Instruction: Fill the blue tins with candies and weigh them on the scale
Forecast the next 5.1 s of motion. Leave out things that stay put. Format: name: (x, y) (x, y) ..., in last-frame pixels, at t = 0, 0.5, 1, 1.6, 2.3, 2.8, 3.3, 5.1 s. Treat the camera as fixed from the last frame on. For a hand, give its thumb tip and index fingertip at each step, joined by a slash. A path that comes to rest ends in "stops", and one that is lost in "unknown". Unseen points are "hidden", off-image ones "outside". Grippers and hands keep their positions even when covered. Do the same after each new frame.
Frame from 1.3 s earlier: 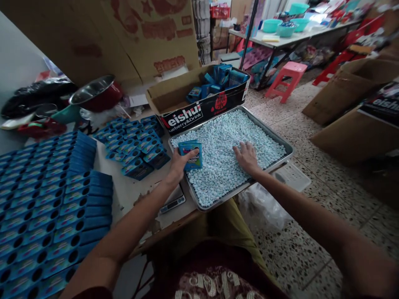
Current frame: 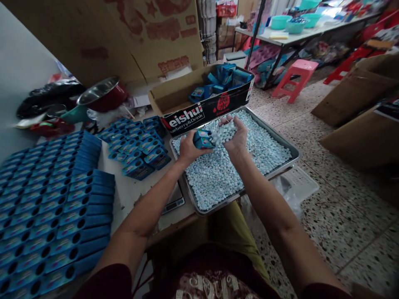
blue candy tin: (204, 142) (204, 146) (195, 138) (199, 143) (197, 138) (198, 146) (201, 143) (194, 143)
blue candy tin: (203, 135) (204, 138) (194, 131) (199, 135) (196, 130) (198, 140) (200, 136) (193, 135)
left hand: (211, 151)/(199, 134) (210, 156)/(199, 138) (206, 148)/(192, 133) (207, 152)/(195, 135) (206, 148)/(192, 131) (204, 156)/(195, 141) (210, 154)/(199, 135) (204, 149)/(190, 136)
right hand: (234, 113)/(230, 119) (227, 107)/(214, 118) (213, 159)/(214, 150) (214, 121)/(215, 122) unknown

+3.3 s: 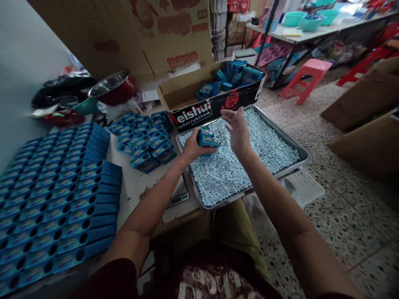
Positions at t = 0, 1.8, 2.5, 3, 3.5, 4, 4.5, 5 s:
blue candy tin: (208, 140) (201, 140) (204, 145) (214, 140) (204, 149) (202, 153) (203, 163) (214, 147)
blue candy tin: (208, 133) (200, 132) (204, 138) (213, 131) (204, 139) (205, 144) (210, 138) (210, 138)
left hand: (216, 152)/(205, 132) (211, 146)/(196, 133) (213, 154)/(202, 138) (224, 149)/(211, 133) (209, 159)/(197, 136) (210, 161)/(199, 141) (213, 167)/(202, 160) (220, 153)/(213, 140)

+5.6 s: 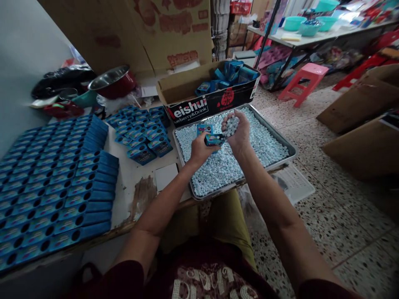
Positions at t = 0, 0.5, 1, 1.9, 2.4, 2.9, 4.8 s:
blue candy tin: (214, 140) (214, 141) (207, 146) (177, 150) (138, 172) (181, 147) (130, 172)
blue candy tin: (204, 130) (204, 130) (204, 130) (204, 130) (204, 130) (204, 130) (193, 149)
left hand: (221, 148)/(213, 138) (223, 148)/(214, 140) (215, 151)/(204, 142) (185, 153)/(175, 145) (145, 173)/(133, 169) (188, 155)/(178, 145) (198, 153)/(193, 145)
right hand: (233, 109)/(232, 115) (231, 107)/(230, 118) (235, 130)/(237, 129) unknown

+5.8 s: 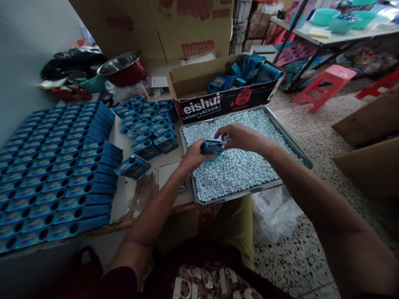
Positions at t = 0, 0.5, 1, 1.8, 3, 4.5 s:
blue candy tin: (211, 147) (215, 146) (200, 153) (169, 166) (160, 158) (149, 172)
right hand: (225, 147)/(214, 141) (233, 140)/(234, 140) (215, 161)/(215, 157) (218, 145)/(223, 147) unknown

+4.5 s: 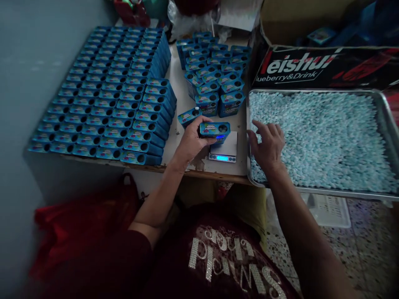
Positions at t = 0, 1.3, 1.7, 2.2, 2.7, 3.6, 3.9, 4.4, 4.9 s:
blue candy tin: (190, 117) (190, 117) (190, 117) (190, 117) (194, 119) (210, 110) stops
blue candy tin: (214, 131) (226, 132) (228, 132) (228, 137) (228, 138) (228, 138) (228, 138) (261, 126) (270, 119)
left hand: (218, 141)/(211, 126) (227, 141)/(224, 125) (228, 141)/(226, 125) (228, 148)/(227, 127) (191, 132)/(180, 118) (208, 123)/(197, 110) (205, 133)/(196, 124) (253, 124)/(264, 123) (257, 118)/(265, 110)
right hand: (251, 131)/(252, 123) (254, 130)/(252, 129) (262, 130)/(264, 124) (256, 131)/(264, 127) (294, 120)/(294, 129) (278, 140)/(286, 138) (261, 141)/(267, 138) (282, 117)/(274, 124) (278, 126)/(273, 125)

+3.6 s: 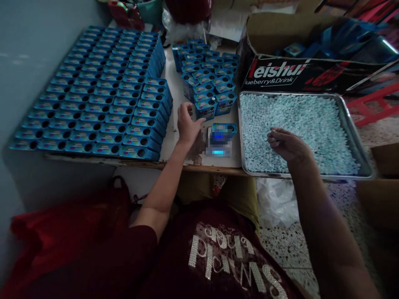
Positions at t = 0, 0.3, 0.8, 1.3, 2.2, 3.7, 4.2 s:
blue candy tin: (223, 132) (223, 132) (253, 120) (260, 114) (225, 132) (229, 130) (253, 123)
left hand: (204, 120)/(194, 108) (203, 128)/(194, 120) (245, 119)/(255, 118) (249, 115)/(255, 107) (210, 134)/(207, 120) (227, 134)/(230, 123) (244, 124)/(254, 119)
right hand: (267, 133)/(274, 132) (253, 134)/(258, 132) (269, 113)/(263, 120) (267, 122)/(262, 121) (279, 135)/(274, 133) unknown

